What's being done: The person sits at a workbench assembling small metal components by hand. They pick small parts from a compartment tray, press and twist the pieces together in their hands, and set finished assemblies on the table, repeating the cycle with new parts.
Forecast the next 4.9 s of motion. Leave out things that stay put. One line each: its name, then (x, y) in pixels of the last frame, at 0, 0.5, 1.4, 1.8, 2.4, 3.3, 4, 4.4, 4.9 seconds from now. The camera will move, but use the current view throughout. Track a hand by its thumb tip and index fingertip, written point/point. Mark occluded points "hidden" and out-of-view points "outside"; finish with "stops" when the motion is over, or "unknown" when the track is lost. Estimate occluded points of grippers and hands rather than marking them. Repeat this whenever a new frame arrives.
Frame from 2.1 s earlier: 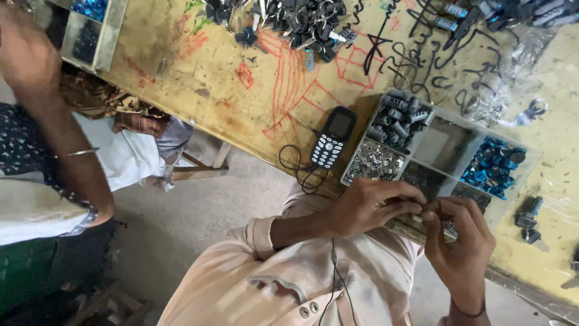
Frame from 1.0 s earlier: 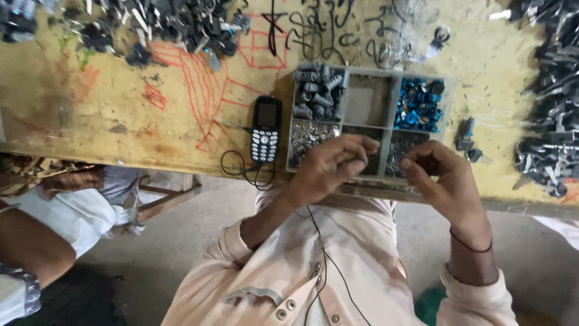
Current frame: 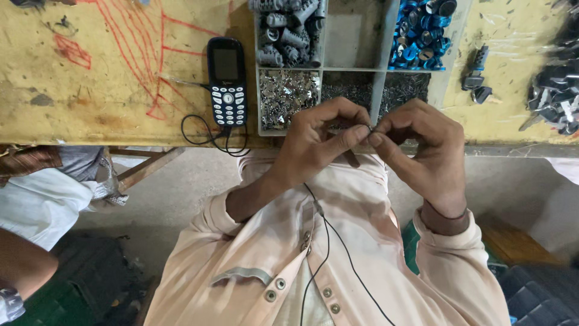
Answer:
gray lock barrel: hidden hidden hidden hidden (339, 82) (346, 147) (339, 146) (345, 136) (353, 138)
blue metal cap: hidden hidden hidden hidden hidden hidden hidden (420, 47) (365, 136)
small silver shutter piece: (371, 131) (369, 169) (321, 132) (291, 118) (319, 127) (344, 151) hidden hidden hidden
left hand: (361, 131)/(367, 124) (359, 176)/(362, 165) (318, 139)/(323, 135) (289, 117)/(293, 113) (311, 131)/(316, 125) (338, 154)/(329, 152) (346, 153)/(348, 142) (346, 147)/(350, 141) (348, 154)/(351, 143)
right hand: (374, 138)/(381, 132) (374, 176)/(376, 169) (409, 117)/(412, 114) (345, 52)/(354, 43) (344, 90)/(348, 82) (361, 151)/(346, 137) (412, 23)/(424, 18) (426, 51)/(429, 27) (374, 140)/(367, 128)

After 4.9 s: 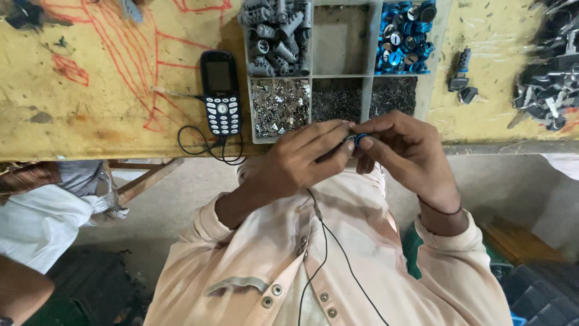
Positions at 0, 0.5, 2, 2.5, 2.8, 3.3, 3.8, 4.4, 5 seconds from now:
lock cylinder with black keys: (462, 76) (462, 76) (389, 103) (347, 116) hidden hidden hidden hidden hidden
left hand: (342, 158)/(344, 147) (348, 157)/(361, 138) (350, 141)/(354, 123) (341, 139)/(342, 122) (331, 159)/(334, 153) (288, 119)/(281, 117) (306, 125)/(305, 115) (334, 132)/(337, 118) (331, 138)/(338, 123)
right hand: (367, 144)/(360, 132) (354, 148)/(360, 123) (391, 109)/(413, 106) (337, 160)/(360, 120) (385, 109)/(415, 51) (337, 112)/(344, 103) (347, 108)/(349, 104) (354, 125)/(354, 120) (349, 138)/(355, 125)

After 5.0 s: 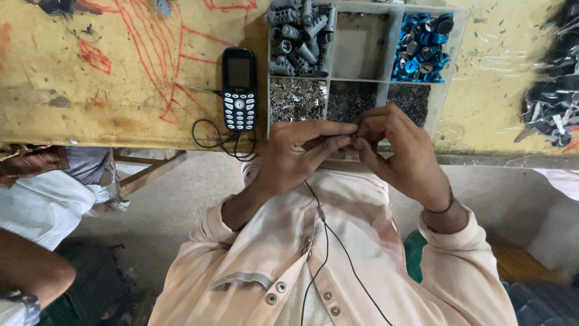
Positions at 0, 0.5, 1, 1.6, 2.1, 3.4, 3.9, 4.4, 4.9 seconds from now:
small silver shutter piece: (354, 137) (346, 130) (344, 128) (352, 132) hidden (350, 139) stops
left hand: (342, 140)/(350, 126) (336, 132)/(343, 122) (335, 129)/(341, 118) (340, 135)/(348, 122) (342, 143)/(344, 132) (347, 139)/(348, 134) (343, 145)/(347, 138) stops
right hand: (359, 142)/(366, 129) (354, 134)/(354, 127) (361, 130)/(363, 121) (359, 139)/(359, 130) (355, 147)/(366, 131) (389, 124)/(397, 121) (357, 148)/(364, 139) stops

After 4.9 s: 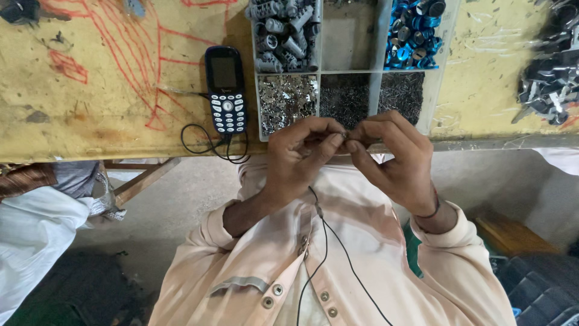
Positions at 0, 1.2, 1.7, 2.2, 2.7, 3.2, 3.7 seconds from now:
gray lock barrel: hidden (314, 60) (349, 138) (341, 139) (347, 143) (344, 152) (344, 150)
small silver shutter piece: (346, 136) (337, 163) (340, 146) (338, 141) hidden hidden hidden
left hand: (339, 138)/(341, 131) (332, 166)/(333, 163) (336, 148)/(332, 146) (337, 145)/(329, 144) (347, 151)/(348, 135) (352, 160)/(353, 151) (351, 158)/(353, 151)
right hand: (352, 142)/(358, 132) (323, 65)/(325, 57) (363, 137)/(350, 117) (370, 150)/(349, 134) (354, 143)/(353, 122) (405, 39)/(412, 36) (403, 36)/(411, 36)

